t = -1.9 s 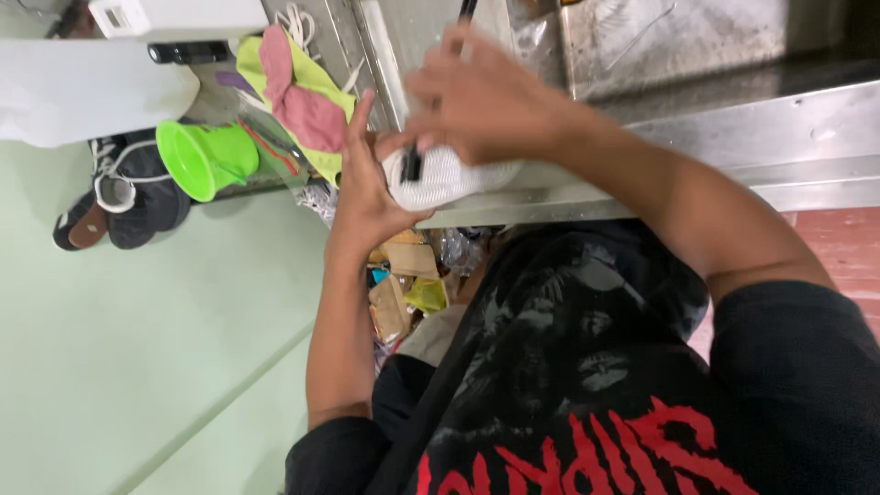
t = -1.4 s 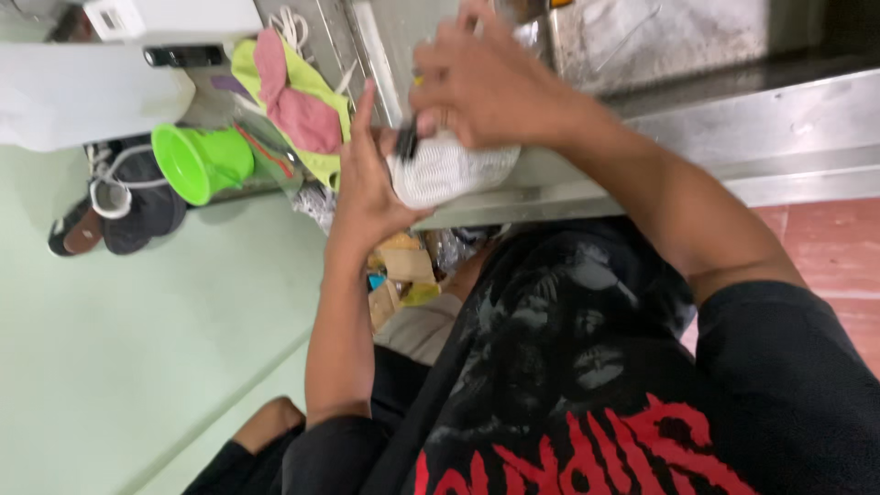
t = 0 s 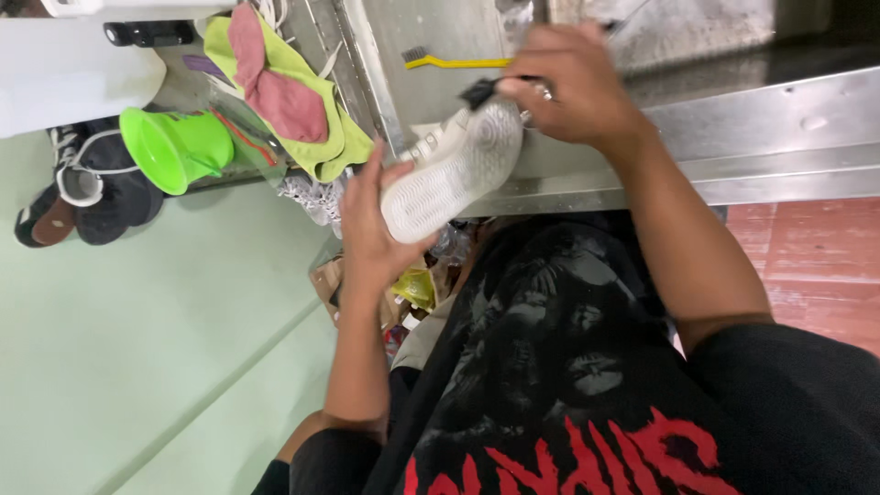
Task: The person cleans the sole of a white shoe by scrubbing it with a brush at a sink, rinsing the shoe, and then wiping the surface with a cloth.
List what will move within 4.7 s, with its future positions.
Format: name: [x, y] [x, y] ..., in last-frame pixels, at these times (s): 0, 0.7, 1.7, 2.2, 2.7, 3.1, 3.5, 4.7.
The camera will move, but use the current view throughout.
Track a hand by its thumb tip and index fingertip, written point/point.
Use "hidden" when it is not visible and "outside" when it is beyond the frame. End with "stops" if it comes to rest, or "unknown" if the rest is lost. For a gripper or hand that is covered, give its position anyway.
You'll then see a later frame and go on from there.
white sneaker: [454, 168] [459, 180] [465, 185] [467, 177] [463, 175] [463, 173] [460, 177] [391, 162]
black scrub brush: [529, 66] [519, 177] [510, 220] [501, 190] [496, 174] [489, 182] [502, 157] [460, 143]
left hand: [443, 223]/[374, 139] [453, 248]/[406, 220] [474, 249]/[419, 229] [469, 244]/[422, 227] [463, 239]/[422, 225] [471, 250]/[421, 222] [469, 246]/[417, 218] [441, 277]/[385, 213]
right hand: [499, 82]/[504, 84] [489, 187]/[501, 193] [480, 227]/[498, 226] [465, 213]/[483, 216] [458, 201]/[476, 202] [456, 202]/[477, 221] [466, 176]/[488, 182] [424, 170]/[455, 157]

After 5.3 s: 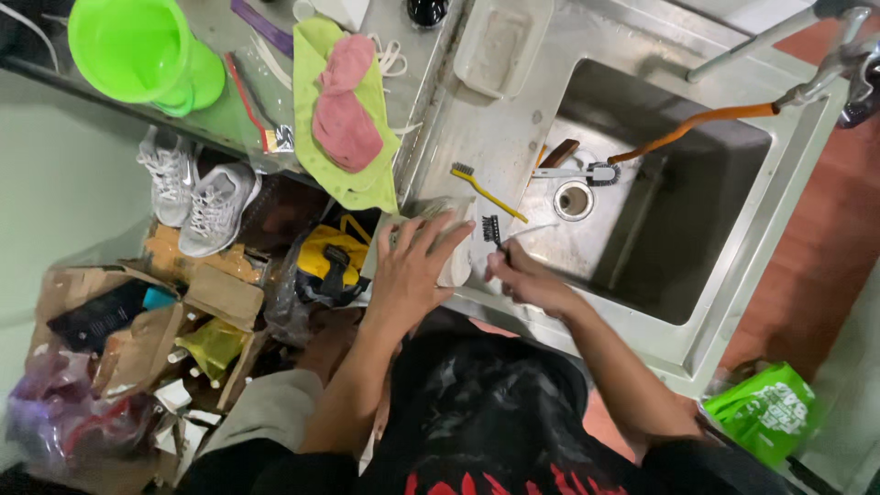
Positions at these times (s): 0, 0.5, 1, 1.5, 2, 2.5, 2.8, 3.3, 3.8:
white sneaker: [443, 237] [436, 223] [492, 245] [550, 233] [524, 251] [521, 255] [528, 262] [532, 262] [541, 263]
black scrub brush: [499, 250] [519, 34] [571, 130] [591, 215] [523, 231] [542, 233] [565, 209] [555, 199] [548, 203]
left hand: [448, 283]/[472, 224] [469, 244]/[473, 180] [477, 282]/[489, 218] [520, 266]/[545, 198] [509, 289]/[522, 218] [516, 296]/[529, 227] [517, 294]/[530, 226] [522, 289]/[523, 224] [523, 293]/[534, 226]
right hand: [489, 255]/[499, 255] [533, 45]/[532, 31] [573, 130]/[566, 130] [583, 215]/[582, 222] [535, 227]/[527, 244] [550, 231]/[537, 255] [553, 236]/[541, 248] [544, 218]/[541, 239] [547, 217]/[538, 239]

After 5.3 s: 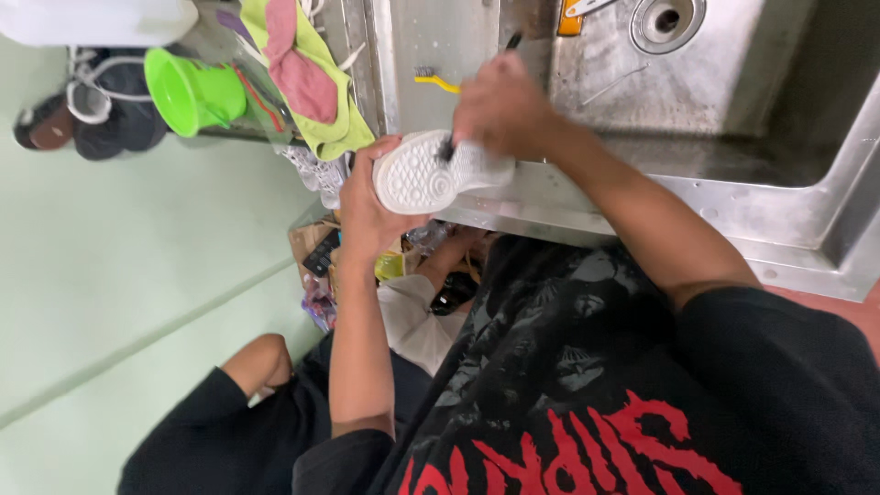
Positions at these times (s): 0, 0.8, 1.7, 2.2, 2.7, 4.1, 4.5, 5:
white sneaker: [440, 169] [438, 178] [464, 217] [459, 212] [450, 217] [448, 217] [447, 206] [446, 206]
black scrub brush: [478, 99] [451, 108] [497, 192] [497, 164] [499, 155] [508, 141] [501, 216] [533, 173]
left hand: [438, 212]/[392, 146] [437, 217]/[401, 147] [480, 247]/[418, 235] [478, 245]/[415, 236] [471, 248]/[407, 232] [470, 255]/[400, 243] [472, 240]/[396, 232] [463, 248]/[389, 238]
right hand: [458, 131]/[459, 144] [427, 127]/[432, 146] [468, 192]/[474, 201] [456, 185]/[461, 193] [457, 186]/[460, 194] [492, 153]/[488, 163] [483, 206]/[487, 220] [498, 178]/[501, 193]

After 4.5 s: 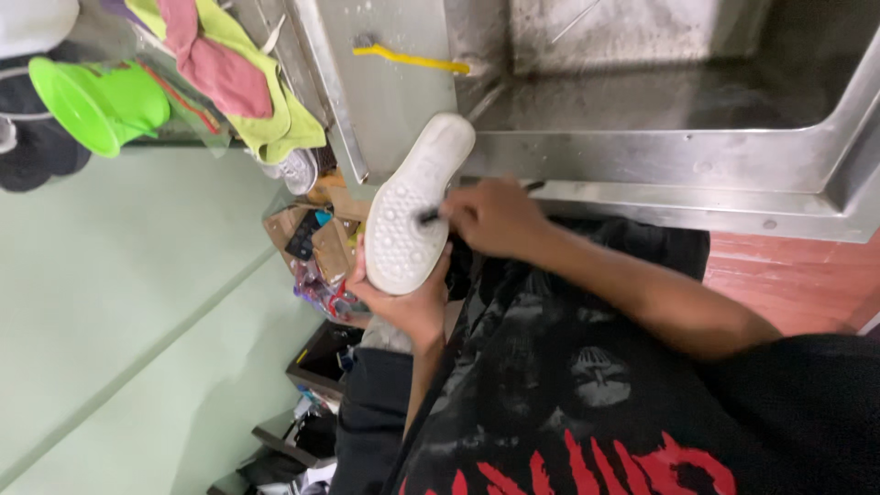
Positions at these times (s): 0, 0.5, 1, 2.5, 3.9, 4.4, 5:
white sneaker: [417, 206] [416, 204] [414, 206] [414, 203] [379, 178] [379, 175] [398, 168]
black scrub brush: [478, 202] [508, 147] [492, 143] [429, 178] [414, 103] [411, 118] [448, 61]
left hand: [451, 239]/[366, 245] [442, 247]/[359, 251] [436, 251]/[360, 250] [433, 234]/[366, 237] [399, 227]/[335, 165] [395, 216]/[335, 158] [396, 216]/[335, 158]
right hand: [457, 195]/[464, 208] [470, 159]/[476, 174] [452, 163]/[458, 171] [397, 200]/[396, 202] [403, 166]/[421, 166] [394, 178]/[422, 157] [433, 98]/[437, 130]

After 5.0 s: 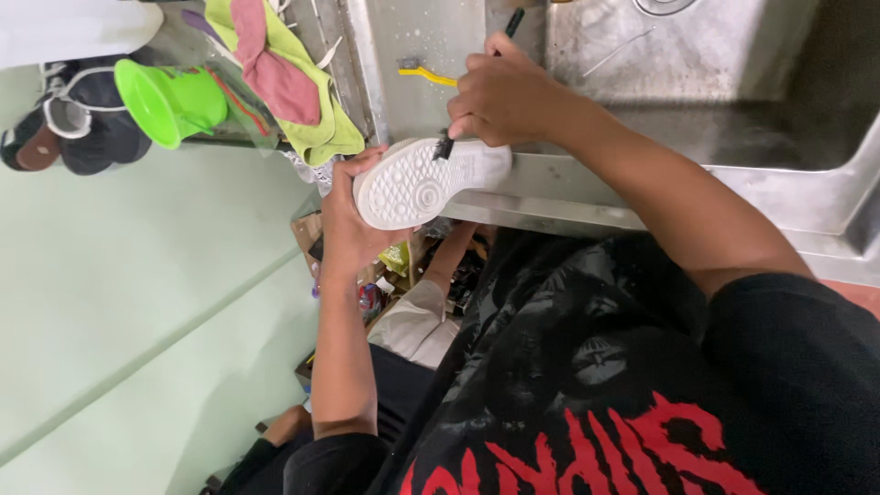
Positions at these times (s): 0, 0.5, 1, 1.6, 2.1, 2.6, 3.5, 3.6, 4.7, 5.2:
black scrub brush: [478, 85] [482, 87] [486, 74] [487, 110] [484, 102] [489, 106] [492, 107] [489, 111] [417, 106] [405, 115]
right hand: [463, 117]/[464, 147] [463, 118]/[462, 148] [454, 129]/[476, 138] [466, 140]/[474, 156] [463, 151]/[485, 147] [465, 144]/[491, 144] [462, 156]/[498, 153] [465, 161]/[491, 158] [429, 157]/[410, 188] [386, 176]/[401, 176]

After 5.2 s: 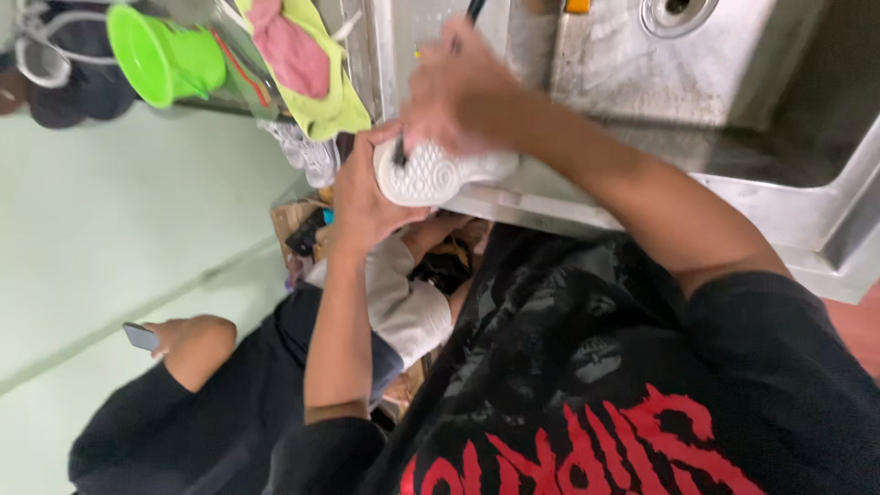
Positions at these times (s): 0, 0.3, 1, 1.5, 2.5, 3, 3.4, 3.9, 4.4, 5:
white sneaker: [437, 168] [425, 183] [445, 163] [456, 171] [443, 196] [453, 192] [608, 88] [610, 48] [601, 68] [600, 69]
black scrub brush: [437, 80] [419, 121] [562, 73] [525, 90] [599, 158] [629, 186] stops
left hand: [438, 209]/[394, 137] [434, 207]/[389, 141] [440, 212]/[389, 142] [441, 217]/[406, 152] [445, 225]/[400, 181] [476, 214]/[422, 180] [614, 138]/[620, 47] [604, 95]/[572, 61] [591, 116]/[568, 65] [586, 120]/[556, 81]
right hand: [405, 144]/[422, 145] [428, 149]/[416, 163] [526, 101]/[525, 104] [517, 121]/[523, 142] [588, 160]/[587, 154] [641, 138]/[647, 118] unknown

